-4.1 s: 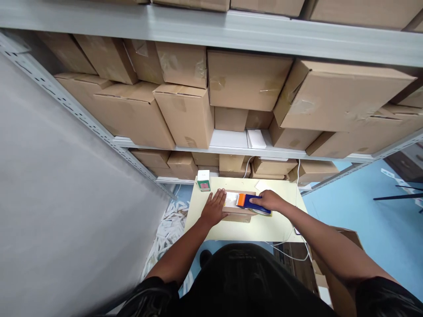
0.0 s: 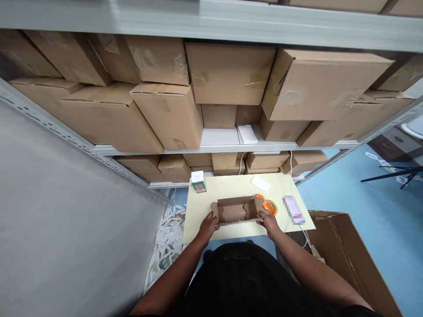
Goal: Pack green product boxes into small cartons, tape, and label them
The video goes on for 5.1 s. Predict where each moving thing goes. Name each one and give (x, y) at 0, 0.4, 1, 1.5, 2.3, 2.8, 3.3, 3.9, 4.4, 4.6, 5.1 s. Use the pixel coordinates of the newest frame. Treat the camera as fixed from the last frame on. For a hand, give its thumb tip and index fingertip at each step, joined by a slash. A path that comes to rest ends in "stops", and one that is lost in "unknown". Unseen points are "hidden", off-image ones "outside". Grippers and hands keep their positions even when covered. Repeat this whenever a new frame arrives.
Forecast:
small brown carton with white labels: (237, 211) (237, 212) (230, 214) (195, 263) outside outside outside outside outside (219, 285) (249, 223)
crumpled white paper wad: hidden hidden hidden hidden hidden hidden outside outside (231, 217) stops
left hand: (219, 215)/(216, 210) (221, 220)/(220, 217) (212, 235)/(212, 229) outside unknown
right hand: (257, 211)/(258, 210) (254, 214)/(257, 212) (247, 209)/(245, 205) (210, 249)/(207, 236) unknown

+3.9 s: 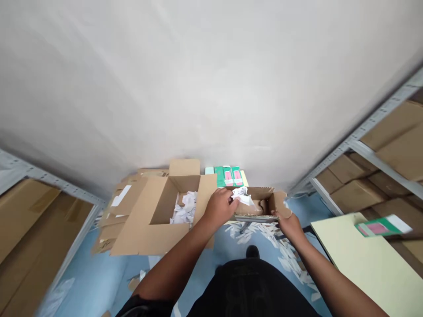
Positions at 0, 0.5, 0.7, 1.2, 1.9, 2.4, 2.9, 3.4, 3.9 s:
small brown carton with white labels: (272, 213) (309, 236) (351, 261) (417, 307) (409, 287) (403, 288) (404, 286) outside outside
green product box: (382, 227) (382, 227) (382, 227) (382, 227) (382, 227) (382, 227) (378, 215) (398, 228) (399, 292)
crumpled white paper wad: (242, 196) (350, 269) (350, 269) (350, 269) (350, 269) (350, 269) (350, 269) (350, 269) hidden
left hand: (238, 198)/(235, 202) (291, 230)/(288, 217) (328, 245)/(330, 243) (402, 275)/(399, 273) (390, 254)/(381, 252) (387, 233)/(377, 231) (397, 225)/(387, 210) (412, 216)/(397, 208) (419, 269)/(407, 266)

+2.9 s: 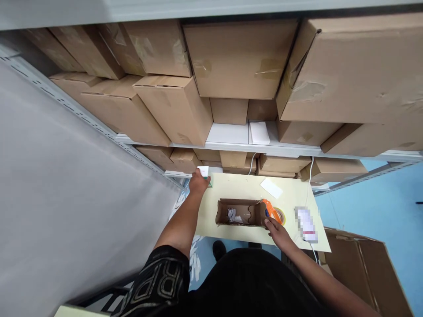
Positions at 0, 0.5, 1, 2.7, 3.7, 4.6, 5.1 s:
small brown carton with white labels: (241, 213) (241, 213) (241, 213) (214, 243) outside outside outside
green product box: (204, 175) (211, 180) (244, 215) outside stops
left hand: (210, 177)/(200, 171) (197, 181)/(191, 180) (227, 214)/(226, 215) (194, 279)/(197, 270) outside outside outside
right hand: (266, 220)/(263, 219) (267, 210)/(267, 207) (259, 214)/(263, 220) unknown

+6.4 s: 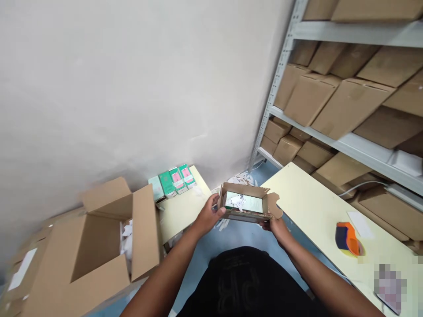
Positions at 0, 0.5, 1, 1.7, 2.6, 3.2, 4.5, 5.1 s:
small brown carton with white labels: (246, 203) (314, 197) (321, 195) (317, 193) (314, 193) (314, 193) (314, 193) (310, 199)
orange and blue tape dispenser: (348, 239) (348, 239) (348, 239) (348, 239) (334, 202) (318, 192) stops
left hand: (224, 208)/(218, 193) (299, 202)/(288, 183) (305, 194)/(303, 189) (303, 183)/(304, 186) (314, 179)/(313, 186) (317, 178)/(312, 182) (295, 178)/(293, 180) (295, 185)/(293, 185)
right hand: (265, 213)/(261, 214) (330, 214)/(326, 209) (330, 214)/(330, 208) (330, 213)/(332, 212) (346, 199)/(347, 213) (327, 189)/(328, 199) (329, 191)/(335, 203) (327, 190)/(330, 202)

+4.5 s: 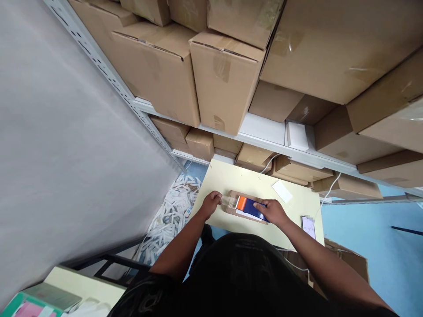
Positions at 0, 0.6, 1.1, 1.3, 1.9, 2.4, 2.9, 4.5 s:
small brown carton with white labels: (242, 208) (244, 207) (247, 207) (249, 207) (250, 206) (249, 206) (245, 205) (257, 193)
orange and blue tape dispenser: (251, 208) (248, 207) (248, 205) (262, 207) (279, 218) (279, 225) (281, 216) (279, 225)
left hand: (221, 196)/(221, 198) (226, 197)/(225, 194) (238, 217)/(237, 194) (237, 214)/(236, 193) (238, 215)/(236, 193) (237, 215)/(235, 193) (231, 213)/(228, 197) (286, 210)/(278, 214)
right hand: (254, 204)/(264, 214) (252, 201)/(259, 212) (250, 200)/(257, 210) (264, 202)/(274, 213) (280, 211)/(290, 220) (286, 219)/(283, 227) (271, 227)/(274, 213) (287, 233)/(283, 232)

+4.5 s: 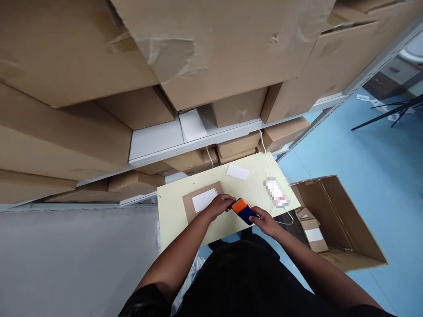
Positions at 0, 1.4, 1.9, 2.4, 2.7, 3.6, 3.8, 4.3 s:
orange and blue tape dispenser: (245, 211) (231, 230) (224, 197) (228, 198) (231, 199) (227, 196) (225, 192) hidden
left hand: (237, 198)/(235, 204) (202, 203)/(197, 191) (213, 225)/(207, 205) (218, 216)/(209, 199) (214, 219)/(208, 201) (211, 224)/(204, 207) (205, 221)/(200, 204) (214, 219)/(205, 203)
right hand: (250, 217)/(250, 216) (235, 217)/(228, 223) (226, 185)/(223, 194) unknown

